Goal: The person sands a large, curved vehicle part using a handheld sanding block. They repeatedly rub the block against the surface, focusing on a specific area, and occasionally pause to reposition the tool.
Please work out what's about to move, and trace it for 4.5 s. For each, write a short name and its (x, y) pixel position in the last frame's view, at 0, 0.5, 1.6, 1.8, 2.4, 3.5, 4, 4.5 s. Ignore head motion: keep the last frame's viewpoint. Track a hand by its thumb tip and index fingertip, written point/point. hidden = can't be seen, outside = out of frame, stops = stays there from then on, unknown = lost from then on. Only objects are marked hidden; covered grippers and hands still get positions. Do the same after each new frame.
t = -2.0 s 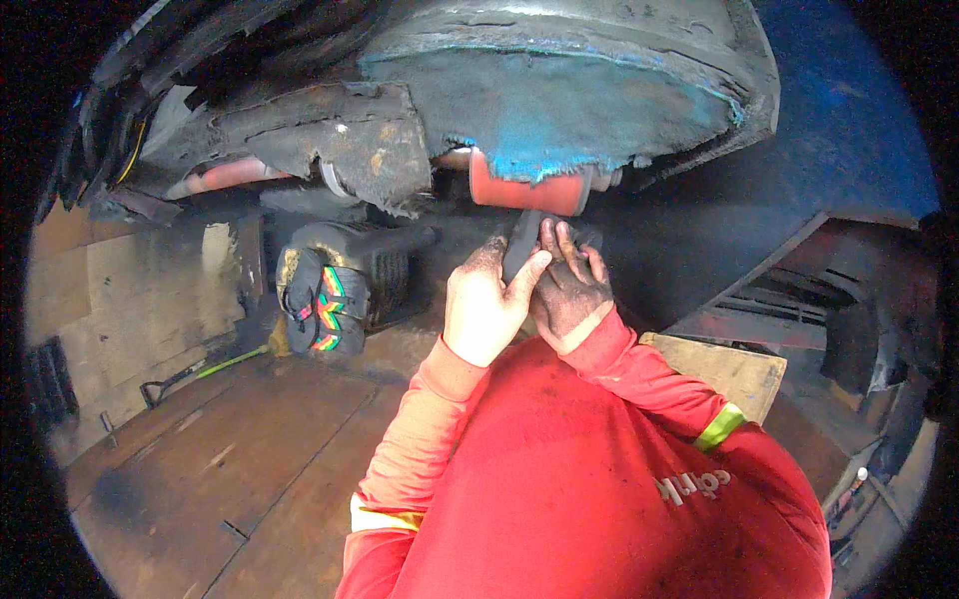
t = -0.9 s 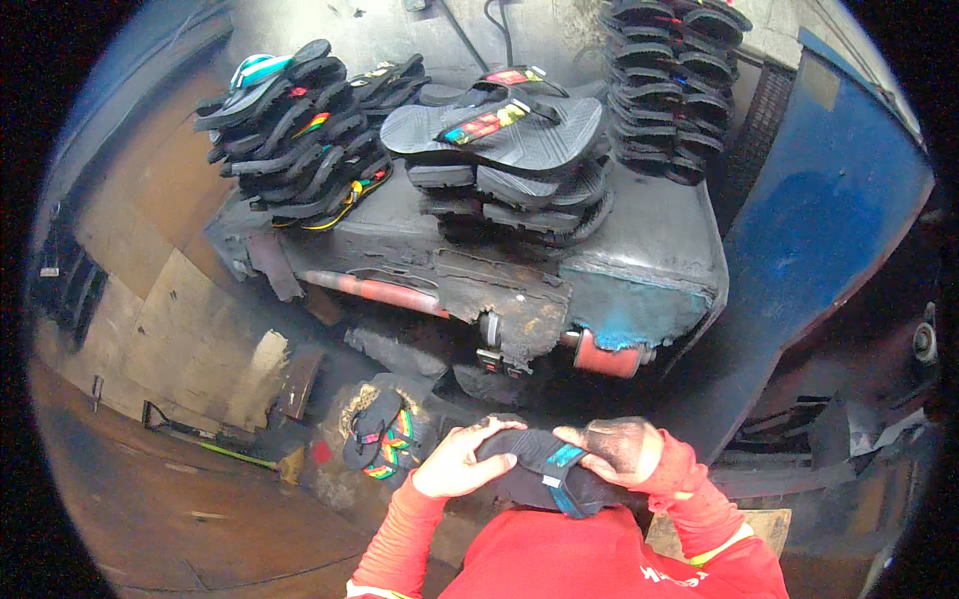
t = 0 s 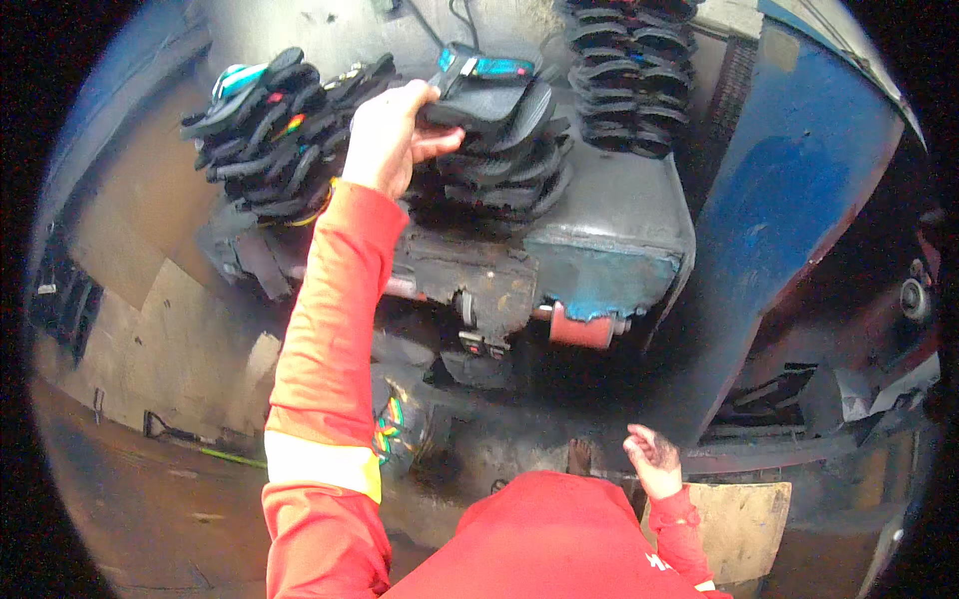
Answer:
black flip-flop with pink and blue strap: (360, 419) (360, 419) (367, 412) (460, 430) (565, 403) (566, 370) (567, 371) (562, 379)
left hand: (431, 87)/(437, 93) (404, 118)/(414, 133) (364, 435)/(363, 432) (434, 441)/(426, 438) (568, 420)/(553, 402) (575, 372)/(555, 382) (577, 372)/(557, 382) (570, 388)/(556, 391)
right hand: (628, 446)/(632, 429) (567, 479)/(564, 451) (568, 492)/(566, 466) (535, 485)/(532, 441) (547, 443)/(559, 394) (546, 414)/(560, 375) (545, 416)/(562, 376) (543, 424)/(555, 383)

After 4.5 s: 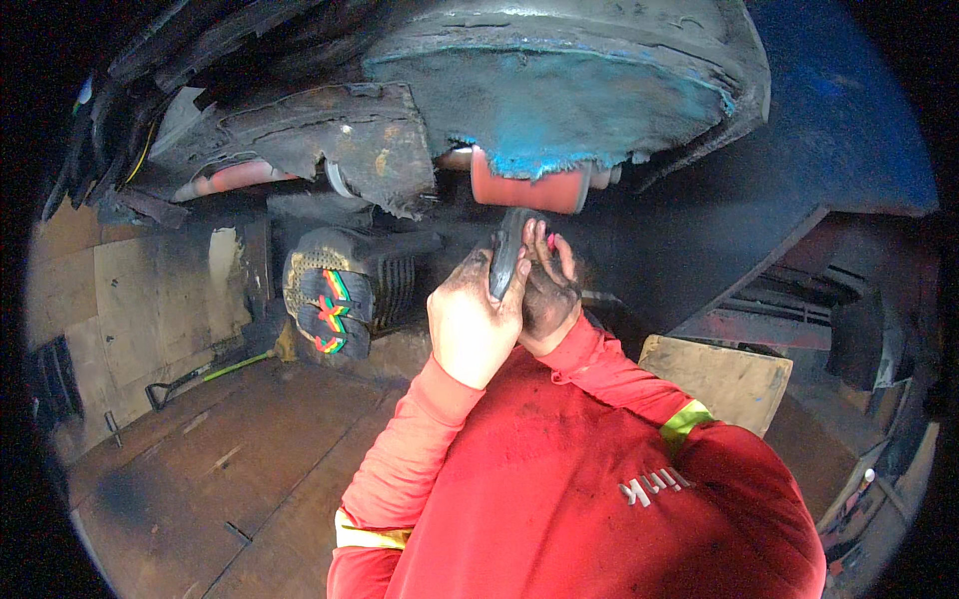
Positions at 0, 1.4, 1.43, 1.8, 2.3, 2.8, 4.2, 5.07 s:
left hand: (523, 266)/(504, 267) (500, 295)/(481, 240) (501, 293)/(482, 238) (514, 281)/(512, 249) (512, 288)/(522, 258) (521, 303)/(515, 252) (528, 288)/(517, 241) (511, 306)/(505, 242)
right hand: (499, 295)/(509, 240) (526, 221)/(487, 232) (526, 220)/(486, 234) (537, 232)/(508, 237) (538, 231)/(511, 235) (529, 228)/(499, 243) (534, 229)/(503, 236) (540, 218)/(518, 223)

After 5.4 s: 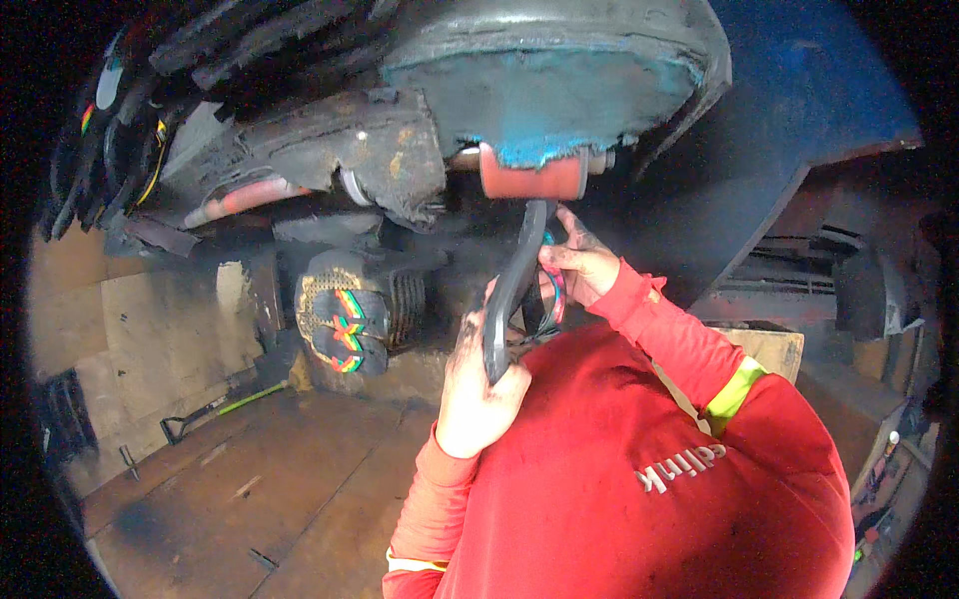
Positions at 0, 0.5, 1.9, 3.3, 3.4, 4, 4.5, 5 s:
black flip-flop with pink and blue strap: (515, 285) (503, 326) (517, 295) (522, 237) (521, 236) (539, 238) (530, 236) (531, 240)
left hand: (512, 365)/(498, 300) (499, 407)/(471, 352) (501, 380)/(484, 327) (537, 230)/(525, 224) (535, 232)/(521, 232) (550, 228)/(538, 214) (544, 235)/(527, 232) (549, 233)/(532, 245)
right hand: (541, 254)/(550, 209) (513, 346)/(561, 221) (535, 288)/(561, 209) (521, 305)/(513, 248) (519, 306)/(506, 249) (555, 296)/(535, 235) (532, 296)/(537, 247) (548, 288)/(537, 248)

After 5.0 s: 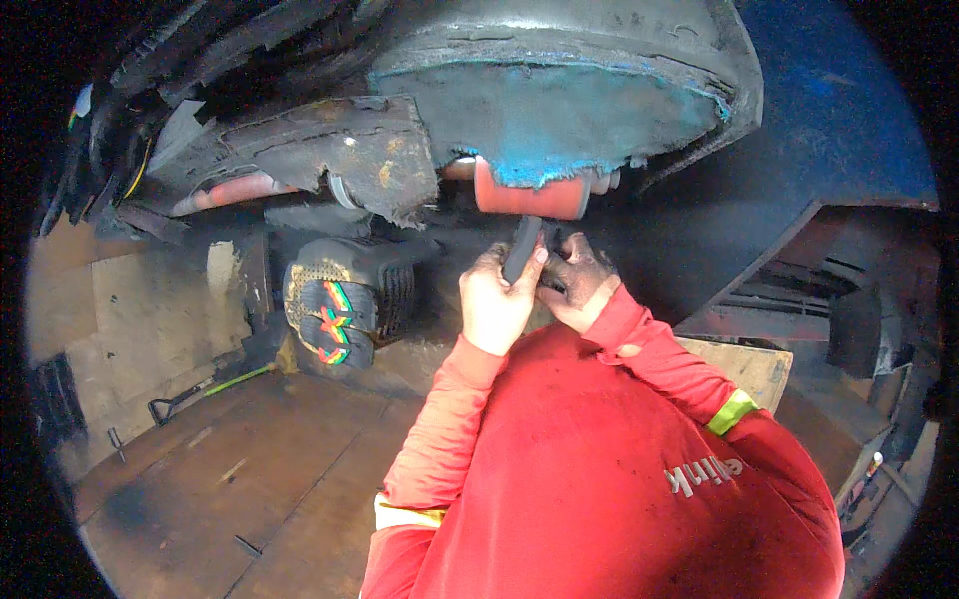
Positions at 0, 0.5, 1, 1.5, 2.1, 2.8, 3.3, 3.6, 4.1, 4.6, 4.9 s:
black flip-flop with pink and blue strap: (524, 252) (522, 243) (525, 238) (536, 240) (525, 271) (527, 246) (524, 247) (512, 247) (505, 254) (502, 249) (495, 270)
left hand: (544, 249)/(525, 258) (546, 241)/(513, 257) (543, 234)/(513, 244) (554, 243)/(528, 242) (510, 295)/(487, 276) (532, 247)/(519, 247) (532, 251)/(522, 247) (510, 262)/(498, 245) (505, 267)/(494, 267) (502, 264)/(493, 266) (491, 300)/(480, 291)
right hand: (539, 300)/(530, 257) (521, 300)/(524, 264) (521, 299)/(521, 248) (539, 283)/(538, 254) (579, 247)/(566, 239) (558, 228)/(537, 232) (558, 233)/(541, 237) (549, 231)/(528, 233) (538, 230)/(517, 237) (533, 225)/(510, 231) (535, 249)/(507, 252)

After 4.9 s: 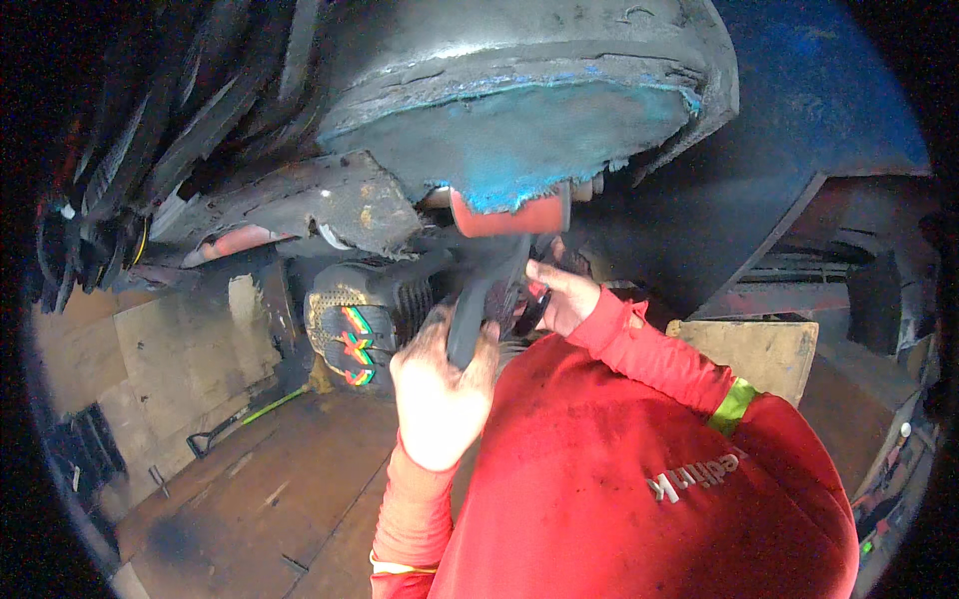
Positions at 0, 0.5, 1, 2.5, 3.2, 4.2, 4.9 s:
black flip-flop with pink and blue strap: (491, 291) (497, 290) (513, 276) (494, 288) (491, 341) (508, 306) (510, 323)
left hand: (486, 325)/(476, 316) (494, 331)/(486, 321) (512, 297)/(501, 299) (481, 334)/(474, 302) (474, 426)/(460, 380) (500, 370)/(495, 338) (505, 397)/(496, 366)
right hand: (531, 262)/(505, 266) (537, 256)/(510, 258) (546, 238)/(519, 241) (521, 249)/(503, 240) (519, 293)/(514, 241) (530, 244)/(514, 228) (530, 269)/(522, 226)

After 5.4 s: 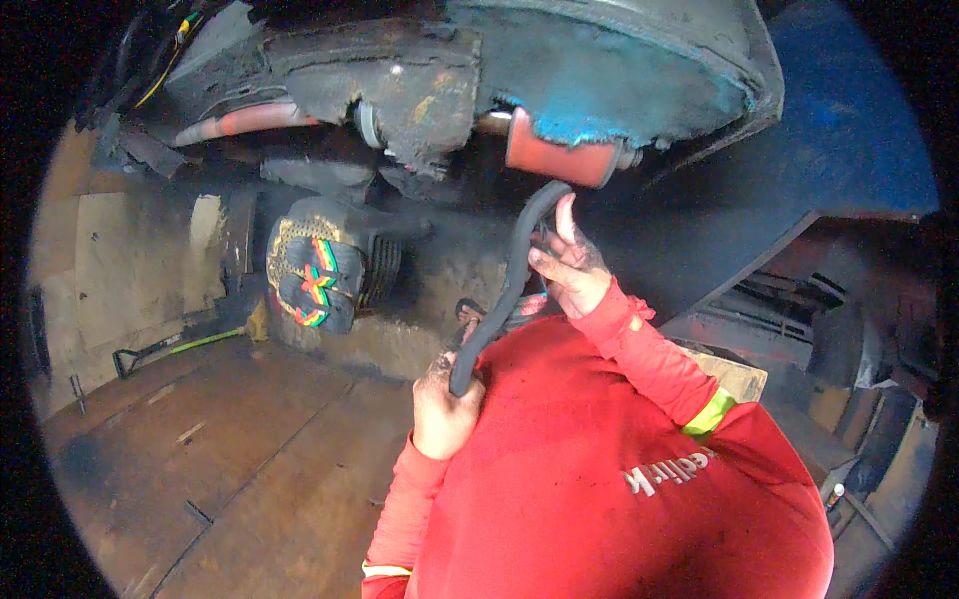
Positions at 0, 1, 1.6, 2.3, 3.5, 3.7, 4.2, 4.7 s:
black flip-flop with pink and blue strap: (509, 288) (511, 282) (521, 264) (523, 221) (546, 254) (529, 221) (539, 215) (540, 219)
left hand: (471, 381)/(467, 348) (533, 217)/(518, 228) (531, 227)/(518, 219) (538, 219)/(524, 199) (560, 201)/(549, 202) (544, 224)/(524, 204) (551, 204)/(522, 211) (556, 208)/(537, 201)
right hand: (532, 256)/(560, 198) (504, 285)/(523, 200) (514, 294)/(546, 195) (505, 286)/(516, 223) (540, 272)/(544, 209) (512, 277)/(516, 218) (523, 280)/(521, 239) (532, 274)/(533, 225)

